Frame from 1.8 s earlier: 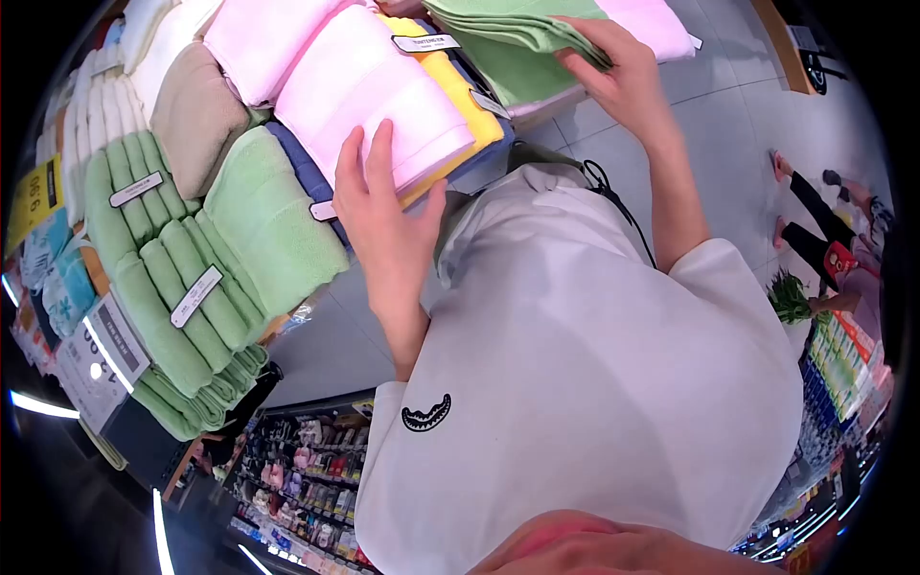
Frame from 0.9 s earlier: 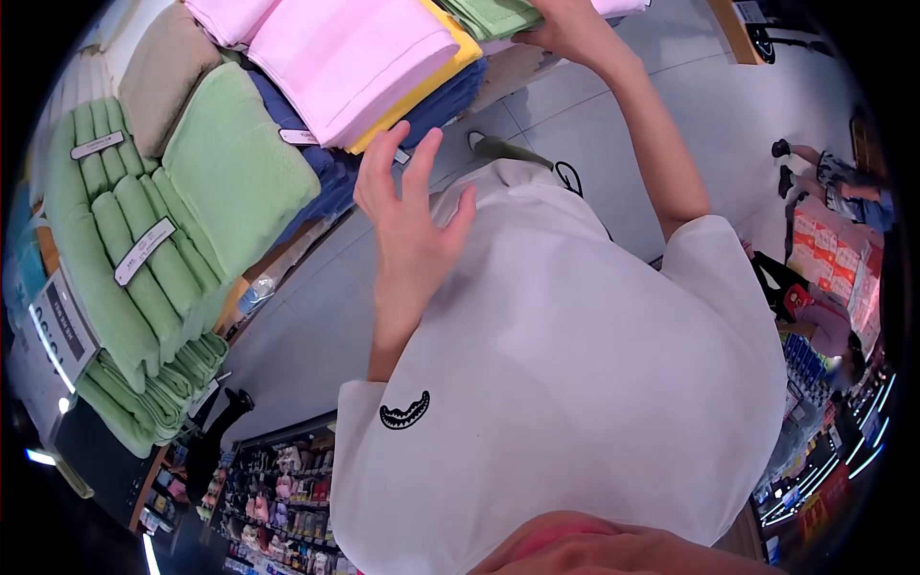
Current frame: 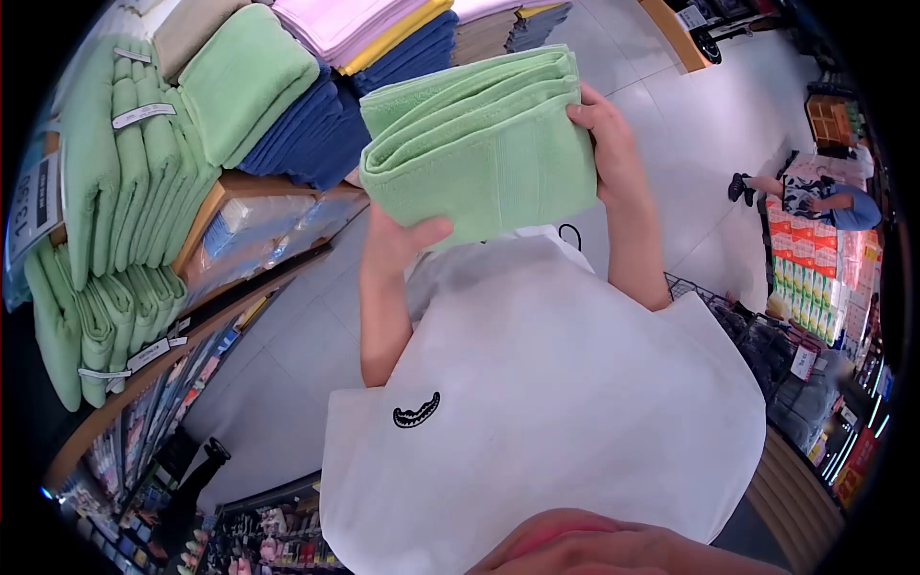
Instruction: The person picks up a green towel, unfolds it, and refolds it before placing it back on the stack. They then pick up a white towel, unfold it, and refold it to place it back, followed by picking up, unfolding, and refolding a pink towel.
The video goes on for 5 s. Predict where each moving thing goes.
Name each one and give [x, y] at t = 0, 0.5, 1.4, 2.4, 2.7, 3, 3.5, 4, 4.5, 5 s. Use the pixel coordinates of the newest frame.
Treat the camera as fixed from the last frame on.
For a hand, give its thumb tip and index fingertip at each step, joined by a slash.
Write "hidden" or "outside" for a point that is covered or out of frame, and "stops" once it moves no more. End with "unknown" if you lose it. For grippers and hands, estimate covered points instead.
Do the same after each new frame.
light green towel: [482, 151] [451, 149] outside outside [316, 5] outside outside outside outside outside
left hand: [450, 211]/[415, 139] [402, 209]/[379, 164] [220, 114]/[196, 96] [182, 70]/[154, 47] [278, 112]/[243, 105] [268, 93]/[233, 102] [281, 102]/[249, 86] [197, 82]/[187, 67] unknown
right hand: [573, 101]/[545, 78] [511, 132]/[523, 71] outside outside outside outside outside outside unknown

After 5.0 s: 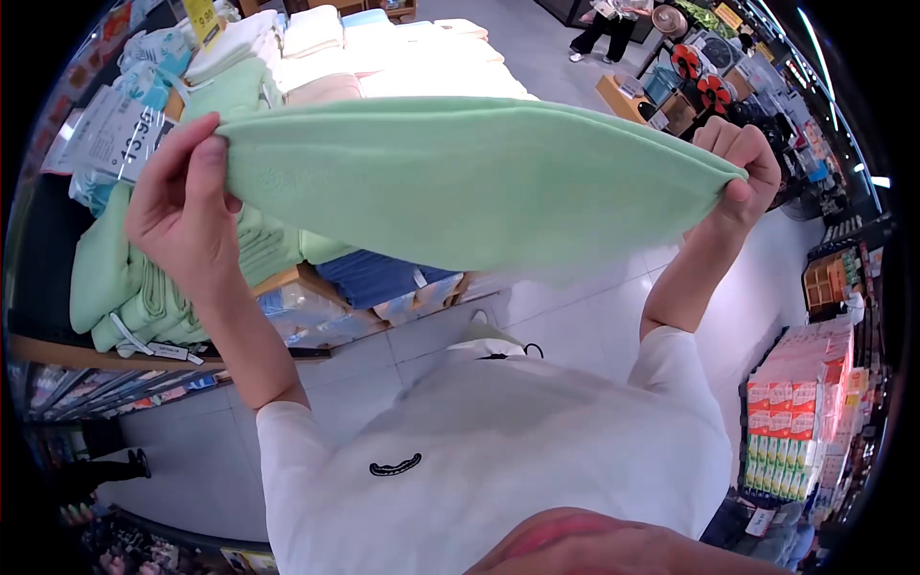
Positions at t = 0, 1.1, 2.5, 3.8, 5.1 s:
light green towel: [482, 184] [458, 182] [535, 98] [387, 109] [383, 151]
left hand: [208, 134]/[202, 117] [230, 142]/[236, 120] [291, 41]/[303, 13] [236, 70]/[234, 63] [271, 145]/[272, 154]
right hand: [735, 197]/[726, 171] [724, 123]/[710, 100] [692, 86]/[685, 71] [499, 17]/[500, 20] [474, 79]/[466, 73]

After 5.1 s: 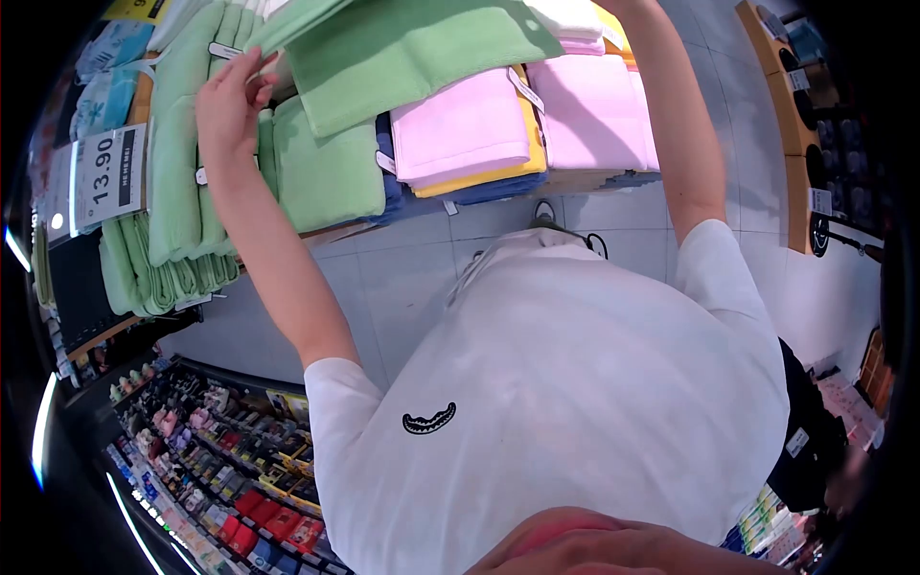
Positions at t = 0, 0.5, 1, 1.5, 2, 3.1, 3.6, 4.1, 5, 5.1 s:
light green towel: [410, 46] [409, 52] [410, 57] [408, 62] [402, 56] [459, 90] [448, 106] [447, 107] [430, 124] [427, 126]
left hand: [265, 65]/[274, 68] [298, 118]/[302, 121] [304, 117]/[306, 116] [297, 122]/[297, 115] [284, 118]/[276, 102] [295, 55]/[295, 56] [300, 75]/[306, 80] [302, 83]/[305, 85] [309, 158]/[307, 151] [313, 163]/[313, 153]
right hand: outside [555, 26]/[550, 25] [554, 29]/[549, 31] [561, 31]/[557, 31] [579, 39]/[570, 16] outside [546, 18]/[541, 38] [542, 22]/[525, 38] [573, 79]/[567, 74] [574, 74]/[570, 68]

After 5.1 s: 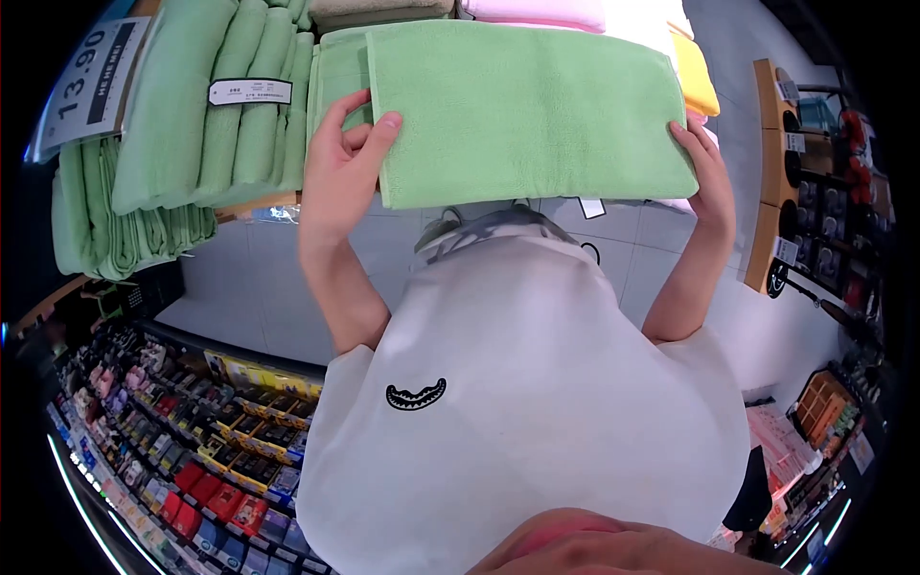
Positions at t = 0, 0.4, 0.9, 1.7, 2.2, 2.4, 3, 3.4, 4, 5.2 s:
light green towel: [535, 115] [498, 92] [486, 149] [493, 107] [426, 126] [429, 119] [443, 127] [501, 122] [607, 80] [618, 67]
left hand: [393, 109]/[378, 97] [402, 102]/[395, 88] [471, 149]/[467, 132] [433, 59]/[425, 39] [381, 113]/[372, 70] [432, 177]/[417, 120] [385, 111]/[354, 72] [379, 140]/[377, 92] outside [346, 58]/[325, 27]
right hand: [674, 121]/[660, 109] [648, 49]/[641, 35] [485, 155]/[501, 118] [477, 12]/outside [397, 35]/[398, 11] [454, 59]/[463, 10] [509, 145]/[530, 113] [639, 185]/[662, 153] [785, 136]/[791, 108] [707, 128]/[720, 105]

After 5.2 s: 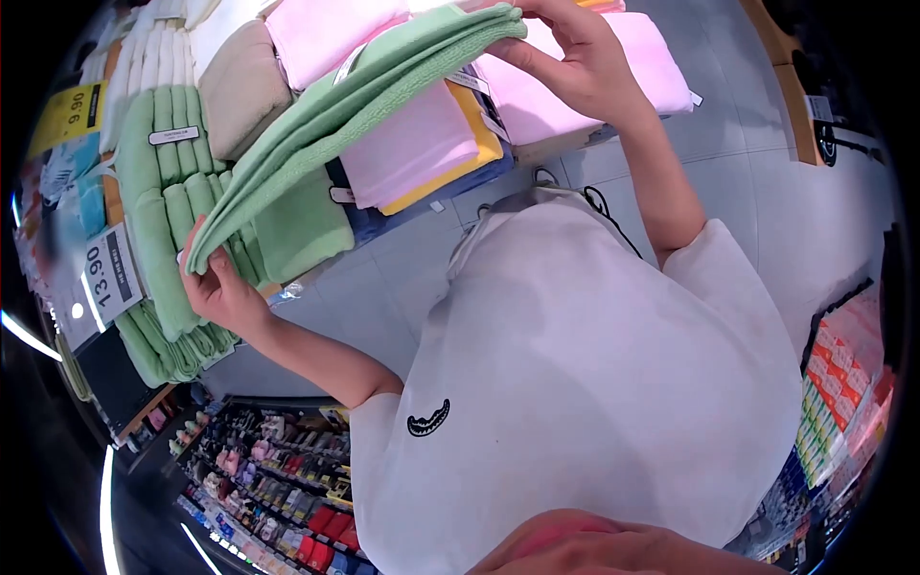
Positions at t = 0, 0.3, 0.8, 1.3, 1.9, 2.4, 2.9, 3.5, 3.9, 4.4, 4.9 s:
light green towel: [345, 103] [342, 117] [385, 163] [356, 210] [333, 210] [384, 161] [324, 202] [185, 288] [226, 235] [205, 223] [228, 243]
left hand: [215, 241]/[196, 228] [219, 244]/[192, 236] [317, 287]/[289, 268] [292, 306]/[274, 279] [270, 269]/[258, 256] [284, 226]/[265, 220] [223, 263]/[214, 250] [75, 393]/[60, 376] [45, 296]/[38, 275] [90, 285]/[82, 264] [95, 286]/[87, 266]
right hand: [500, 52]/[483, 17] [487, 54]/[484, 18] [541, 150]/[513, 126] [531, 144]/[492, 139] [523, 120]/[472, 113] [523, 76]/[513, 67] [497, 87]/[482, 60] unknown

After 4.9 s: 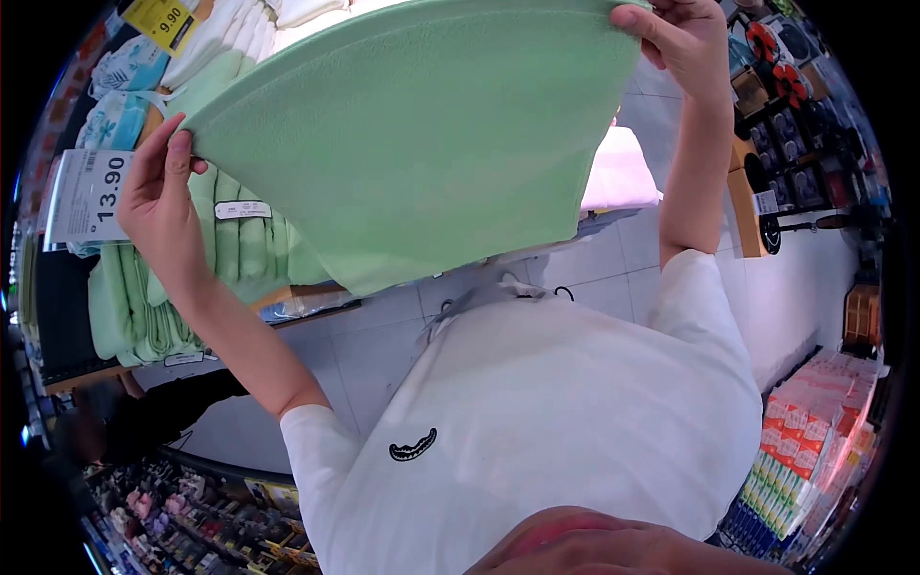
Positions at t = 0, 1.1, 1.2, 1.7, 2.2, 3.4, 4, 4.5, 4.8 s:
light green towel: [424, 144] [413, 185] [412, 189] [404, 194] [397, 192] [407, 168] [424, 168] [414, 182] [399, 190]
left hand: [179, 132]/[178, 112] [318, 262]/[316, 250] [319, 266]/[319, 255] [324, 278]/[319, 267] [327, 274]/[327, 255] [265, 144]/[263, 139] [294, 142]/[286, 147] [309, 222]/[297, 221] [299, 232]/[301, 223]
right hand: [614, 8]/[632, 6] [553, 151]/[546, 148] [547, 158]/[543, 153] [534, 177]/[532, 159] [517, 210]/[511, 178] [513, 71]/[500, 68] [503, 92]/[491, 96] [522, 157]/[518, 179] [514, 152]/[508, 173]

